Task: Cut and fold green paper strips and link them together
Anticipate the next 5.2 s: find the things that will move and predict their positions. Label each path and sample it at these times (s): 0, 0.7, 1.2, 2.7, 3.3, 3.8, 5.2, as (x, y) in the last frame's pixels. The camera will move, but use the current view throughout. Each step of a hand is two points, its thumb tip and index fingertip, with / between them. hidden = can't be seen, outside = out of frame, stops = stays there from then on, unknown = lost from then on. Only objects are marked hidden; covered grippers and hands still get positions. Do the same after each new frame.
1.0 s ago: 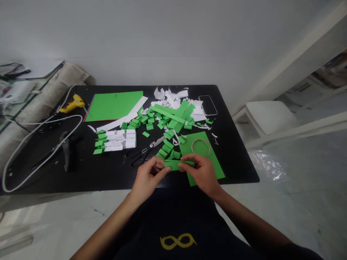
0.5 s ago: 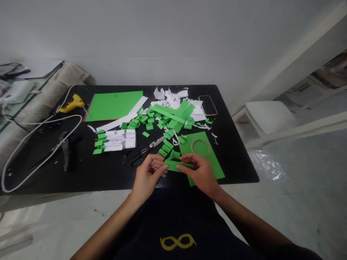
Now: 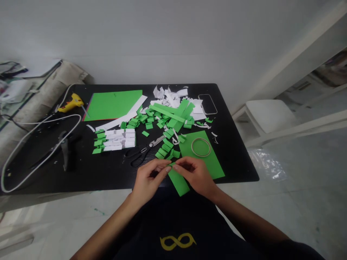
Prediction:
long folded green paper strip: (178, 180) (177, 179) (178, 180) (169, 166) (169, 168) (165, 165) (170, 172)
left hand: (170, 167)/(171, 164) (168, 167)/(172, 163) (170, 165)/(170, 165) (155, 158)/(155, 162) (153, 160)/(154, 162) (149, 158)/(150, 160) (157, 165)/(157, 168)
right hand: (172, 167)/(173, 167) (172, 167)/(173, 166) (172, 166)/(171, 168) (177, 167)/(180, 163) (175, 172)/(179, 171) (176, 167)/(182, 160) (177, 168)/(180, 171)

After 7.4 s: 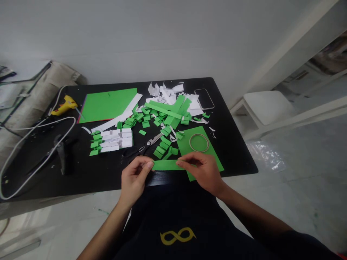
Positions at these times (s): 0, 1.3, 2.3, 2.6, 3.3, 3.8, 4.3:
long folded green paper strip: (166, 165) (170, 166) (179, 178) (183, 183) (174, 189) (167, 186) (175, 183)
left hand: (152, 162)/(153, 164) (156, 163)/(156, 167) (169, 170)/(168, 173) (173, 172)/(171, 177) (168, 172)/(168, 178) (162, 169)/(161, 175) (157, 168)/(156, 175)
right hand: (176, 162)/(177, 162) (177, 161)/(180, 163) (175, 174)/(178, 174) (171, 171)/(173, 174) (171, 173)/(172, 174) (175, 168)/(177, 169) (172, 167)/(174, 170)

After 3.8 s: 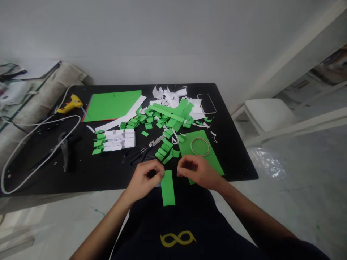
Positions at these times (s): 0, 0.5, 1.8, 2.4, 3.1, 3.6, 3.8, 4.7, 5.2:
long folded green paper strip: (168, 188) (176, 185) (169, 193) (172, 184) (169, 184) (168, 185) stops
left hand: (163, 171)/(161, 177) (158, 170)/(157, 177) (167, 175)/(166, 180) (166, 167)/(168, 167) (165, 170)/(171, 166) (164, 171)/(170, 168) (165, 171)/(170, 169) (167, 170)/(167, 169) (165, 169)/(166, 169)
right hand: (176, 170)/(178, 172) (173, 170)/(175, 173) (172, 178)/(174, 178) (172, 170)/(172, 166) (173, 171)/(171, 164) (171, 172)/(170, 167) stops

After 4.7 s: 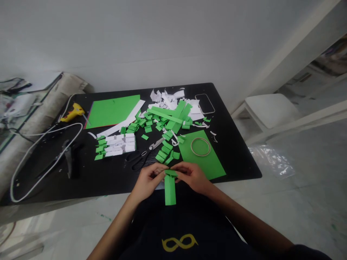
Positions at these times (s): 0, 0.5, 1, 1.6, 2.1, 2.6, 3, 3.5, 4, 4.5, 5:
long folded green paper strip: (170, 188) (168, 187) (169, 187) (170, 182) (175, 176) (175, 178) (176, 178) (170, 173) (169, 179) (170, 183) (170, 185)
small folded green paper piece: (133, 126) (133, 126) (133, 126) (133, 126) (133, 128) (134, 129) (130, 124) (162, 157) (172, 163) (170, 167) (169, 169)
left hand: (168, 173)/(168, 171) (166, 171)/(167, 171) (167, 172)/(167, 171) (167, 175)/(168, 173) (135, 131)/(137, 129) (136, 133)/(135, 130) (133, 126)/(130, 123) (161, 160)/(160, 158) (168, 168)/(170, 168) (169, 169)/(170, 163) (171, 171)/(169, 166)
right hand: (172, 174)/(170, 170) (171, 173)/(172, 171) (173, 181)/(170, 174) (173, 178)/(170, 167) (176, 171)/(175, 166) (177, 171)/(175, 167) (177, 171)/(174, 167) (178, 165)/(174, 162) (173, 170)/(174, 160) (174, 170)/(173, 164) (175, 170)/(172, 165)

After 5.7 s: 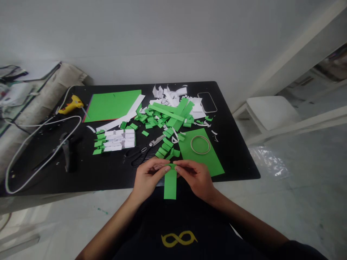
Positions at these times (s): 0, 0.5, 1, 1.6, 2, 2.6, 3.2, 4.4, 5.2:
long folded green paper strip: (170, 184) (171, 185) (172, 185) (170, 186) (169, 188) (164, 183) (177, 165) (169, 173) (172, 175)
small folded green paper piece: (171, 167) (171, 168) (171, 168) (170, 168) (171, 168) (167, 163) (158, 164) (168, 166) (171, 165)
left hand: (170, 167)/(169, 164) (171, 166)/(169, 165) (170, 165)/(169, 165) (170, 164)/(168, 163) (171, 164)/(167, 165) (163, 157)/(161, 163) (156, 158)/(153, 159) (166, 167)/(165, 165) (169, 166)/(163, 158)
right hand: (175, 168)/(172, 164) (175, 167)/(172, 164) (175, 167)/(172, 160) (175, 175)/(171, 162) (174, 173)/(174, 162) (176, 170)/(176, 169) (179, 160)/(182, 160) (170, 172)/(170, 164) (173, 167)/(174, 163)

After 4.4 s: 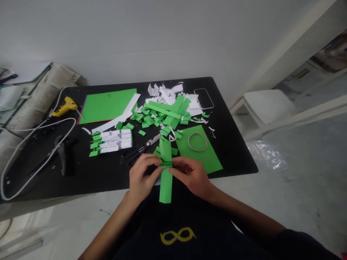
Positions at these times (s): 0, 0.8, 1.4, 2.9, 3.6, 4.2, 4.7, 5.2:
long folded green paper strip: (166, 172) (169, 174) (169, 174) (168, 177) (169, 181) (168, 181) (170, 181) (172, 179)
small folded green paper piece: (166, 165) (168, 163) (168, 162) (169, 158) stops
left hand: (164, 166)/(162, 164) (166, 164)/(160, 157) (169, 164)/(162, 160) (166, 161)/(163, 159) (165, 163)/(163, 161) (165, 164)/(164, 164) stops
right hand: (168, 170)/(168, 162) (170, 165)/(171, 161) (168, 163)/(172, 157) (169, 162)/(173, 160) (169, 164)/(172, 162) (169, 164)/(173, 162) (169, 164)/(173, 163) (168, 167)/(172, 160)

